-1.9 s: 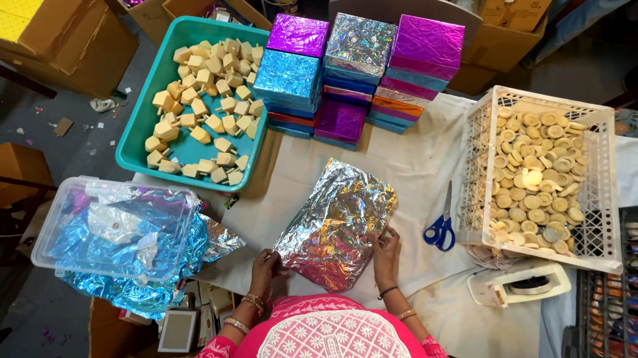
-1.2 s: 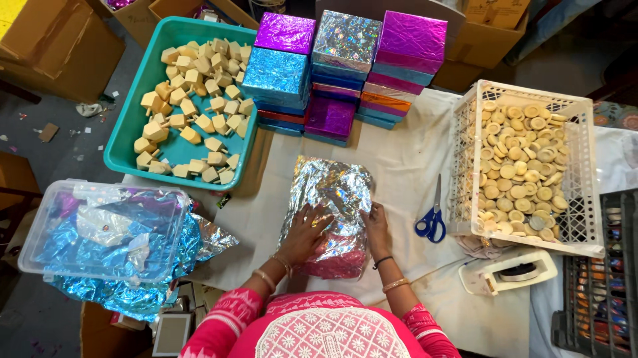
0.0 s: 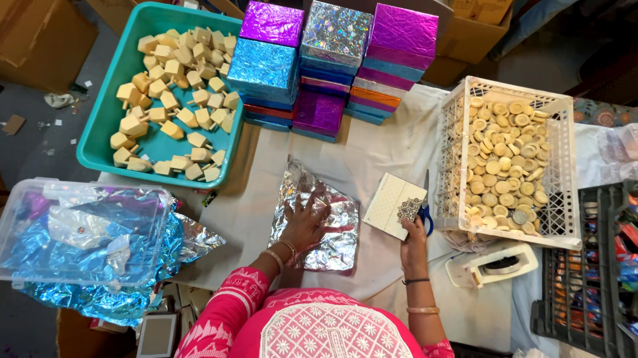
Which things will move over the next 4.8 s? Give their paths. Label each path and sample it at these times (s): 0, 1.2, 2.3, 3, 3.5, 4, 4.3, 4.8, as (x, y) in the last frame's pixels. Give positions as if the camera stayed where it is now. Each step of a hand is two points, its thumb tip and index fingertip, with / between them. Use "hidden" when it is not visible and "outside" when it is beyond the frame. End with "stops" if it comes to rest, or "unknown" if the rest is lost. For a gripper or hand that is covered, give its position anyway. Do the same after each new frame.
small white cardboard box: (395, 206) (326, 205) (324, 209) (324, 208) (326, 206) (327, 219) stops
left hand: (329, 230)/(330, 206) (313, 262)/(324, 250) (312, 178)/(318, 159) (317, 164)/(325, 148) (329, 168)/(330, 164) (315, 220)/(321, 214) (315, 233)/(323, 210) (313, 230)/(326, 215)
right hand: (406, 223)/(407, 212) (332, 234)/(330, 206) (341, 236)/(344, 211) (341, 233)/(343, 208) (342, 232)/(344, 206) (341, 232)/(346, 208) (345, 225)/(356, 208) (362, 223)/(363, 220)

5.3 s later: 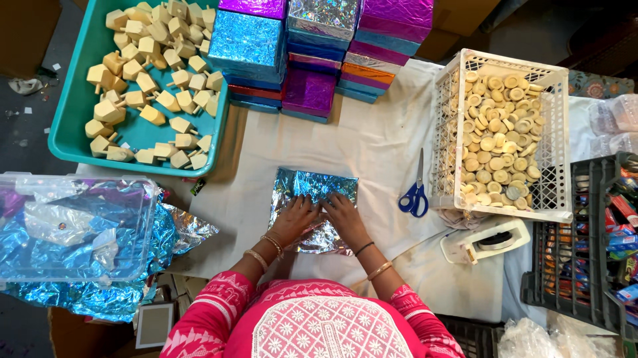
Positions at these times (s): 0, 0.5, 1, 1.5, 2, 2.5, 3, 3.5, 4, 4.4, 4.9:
blue and silver foil wrapping sheet: (314, 209) (314, 209) (314, 209) (315, 210) (316, 210) (316, 194) stops
left hand: (311, 222)/(317, 202) (288, 167)/(279, 159) (297, 203)/(305, 187) (299, 215)/(315, 203) (300, 216)/(315, 204) (300, 212)/(317, 200) (303, 239)/(308, 204) (285, 216)/(293, 205) (280, 190)/(275, 193) (310, 212)/(320, 196) (304, 209)/(321, 190)
right hand: (322, 215)/(320, 198) (327, 213)/(321, 198) (327, 216)/(321, 201) (330, 219)/(324, 204) (333, 251)/(319, 238) (331, 213)/(332, 209) (330, 197)/(335, 197) (330, 196)/(335, 196) (330, 194)/(333, 193) (330, 196)/(333, 194) (347, 185)/(348, 183)

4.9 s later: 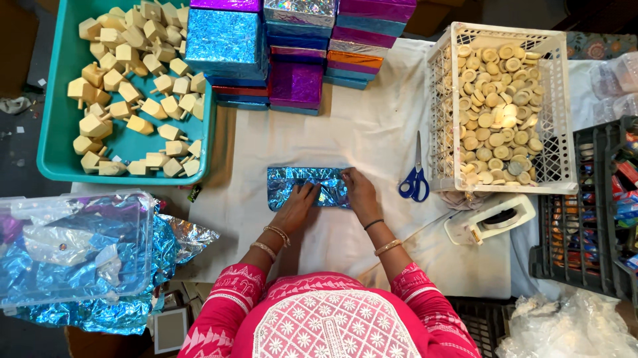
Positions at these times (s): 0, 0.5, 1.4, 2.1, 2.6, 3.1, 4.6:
left hand: (303, 205)/(318, 183) (312, 200)/(319, 183) (310, 194)/(317, 177) (310, 195)/(318, 177) (311, 195)/(319, 177) (310, 196)/(317, 179) (310, 201)/(318, 180)
right hand: (344, 176)/(345, 174) (344, 178)/(349, 170) (482, 233)/(484, 232) (478, 227)/(479, 230) (477, 226)/(478, 231) (464, 229)/(478, 236) (342, 182)/(341, 180)

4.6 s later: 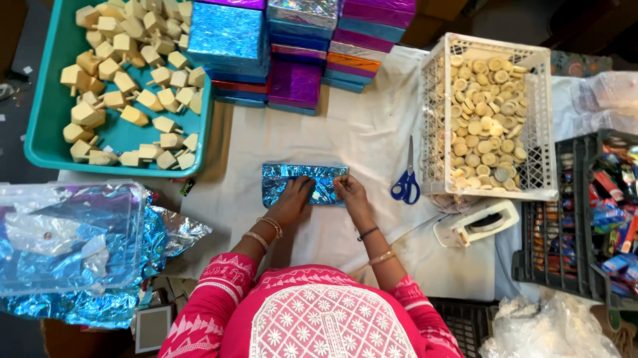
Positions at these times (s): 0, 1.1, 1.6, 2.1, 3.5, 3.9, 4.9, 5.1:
left hand: (305, 200)/(313, 180) (305, 200)/(314, 178) (306, 199)/(314, 179) (306, 200)/(314, 179) (309, 194)/(295, 173) (308, 191)/(292, 165) (310, 173)/(297, 153) (311, 171)/(297, 154)
right hand: (337, 183)/(336, 181) (317, 175)/(320, 171) (319, 176)/(332, 167) (331, 184)/(342, 171) (333, 182)/(336, 177) (323, 181)/(330, 165) (322, 176)/(335, 164) (327, 175)/(339, 162)

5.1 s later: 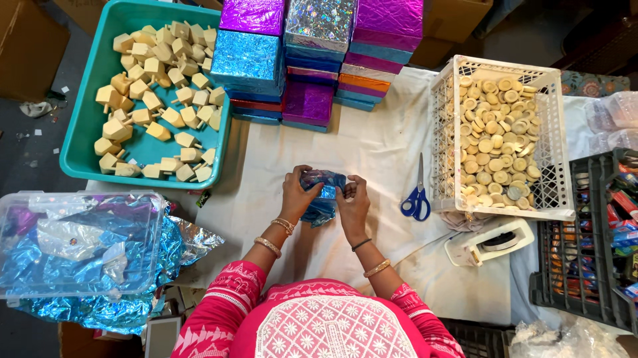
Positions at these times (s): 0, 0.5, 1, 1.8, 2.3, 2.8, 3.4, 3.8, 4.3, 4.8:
left hand: (322, 185)/(309, 168) (323, 182)/(312, 174) (319, 180)/(312, 175) (304, 192)/(297, 187) (305, 192)/(306, 188) (312, 205)/(316, 192) (322, 215)/(321, 194) (321, 215)/(321, 195) (321, 214)/(321, 192) (308, 196)/(309, 185)
right hand: (337, 189)/(349, 177) (334, 192)/(338, 183) (324, 194)/(325, 187) (323, 198)/(310, 186) (324, 198)/(315, 185) (332, 197)/(329, 182) (332, 196)/(333, 180) (319, 183)/(317, 176) (336, 186)/(340, 177) (331, 190)/(336, 182)

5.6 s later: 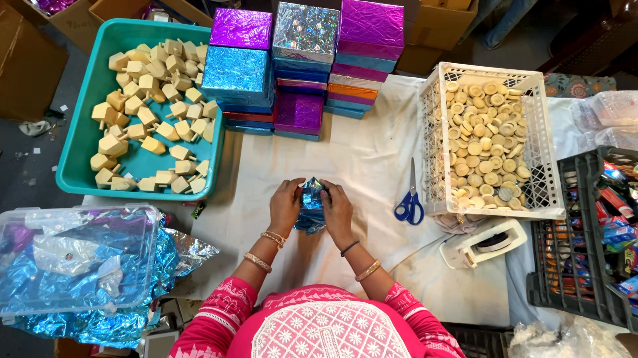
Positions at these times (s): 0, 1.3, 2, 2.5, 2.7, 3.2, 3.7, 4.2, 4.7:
left hand: (300, 189)/(304, 179) (307, 197)/(307, 189) (304, 208)/(304, 203) (304, 214)/(305, 204) (301, 217)/(311, 200) (298, 219)/(311, 206) (303, 217)/(313, 208) (306, 213)/(313, 201) (304, 215)/(311, 202)
right hand: (323, 191)/(322, 180) (318, 197)/(321, 194) (321, 209)/(319, 200) (325, 215)/(319, 201) (325, 214)/(319, 201) (328, 215)/(320, 203) (427, 244)/(434, 240) (479, 244)/(481, 248) (474, 244)/(476, 246)

